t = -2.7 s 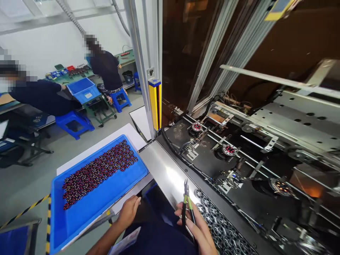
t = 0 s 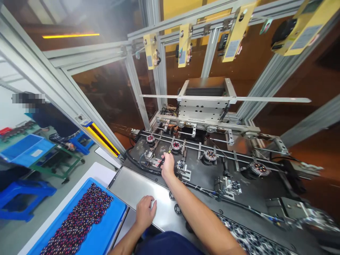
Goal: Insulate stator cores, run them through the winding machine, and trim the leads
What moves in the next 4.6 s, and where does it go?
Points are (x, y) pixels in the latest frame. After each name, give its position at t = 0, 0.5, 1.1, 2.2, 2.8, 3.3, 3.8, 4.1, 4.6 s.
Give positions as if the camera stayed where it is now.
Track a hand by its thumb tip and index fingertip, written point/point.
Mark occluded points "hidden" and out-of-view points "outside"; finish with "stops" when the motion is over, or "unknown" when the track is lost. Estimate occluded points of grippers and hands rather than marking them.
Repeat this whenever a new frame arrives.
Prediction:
wire cutters with black and green handles: (165, 156) (163, 156) (205, 171) (247, 198) (264, 188) (264, 185) (213, 213) (272, 200) (262, 187)
left hand: (153, 200)/(154, 202) (154, 199)/(155, 202) (156, 200)/(155, 201) (155, 201)/(155, 201) (157, 201)/(155, 200) (157, 201)/(155, 201) (155, 211)/(152, 208) (160, 217)/(158, 214) (161, 220)/(160, 217)
right hand: (164, 149)/(163, 150) (159, 150)/(157, 152) (203, 164)/(201, 165) (254, 210)/(233, 186) (266, 186)/(261, 182) (267, 186)/(263, 184) (217, 223)/(206, 206) (273, 201)/(270, 196) (265, 188)/(259, 184)

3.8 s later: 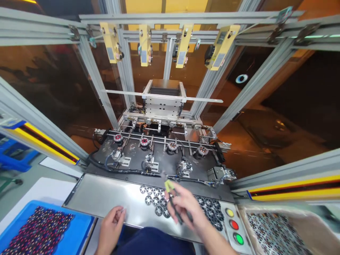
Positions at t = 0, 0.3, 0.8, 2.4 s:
wire cutters with black and green handles: (171, 190) (208, 170) (204, 164) (132, 197)
left hand: (125, 209)/(122, 207) (131, 213)/(129, 211) (132, 216)/(131, 213) (115, 214)/(114, 214)
right hand: (174, 197)/(167, 187) (207, 170)/(206, 167) (204, 162)/(201, 161) (139, 207)/(134, 198)

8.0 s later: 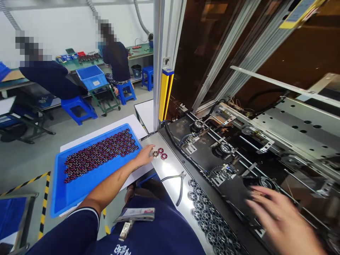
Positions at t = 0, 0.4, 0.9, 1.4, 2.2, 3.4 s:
unwound black stator core: hidden hidden (194, 197) (189, 200) (178, 186) (201, 122)
left hand: (156, 153)/(156, 148) (157, 154)/(159, 148) (166, 164)/(169, 158) (169, 186)/(169, 176) (171, 180)/(177, 175) (161, 152)/(156, 143)
right hand: (223, 190)/(218, 189) (160, 165)/(161, 162) (196, 203)/(194, 198) (186, 198)/(189, 199) (180, 189)/(178, 185) (198, 123)/(197, 121)

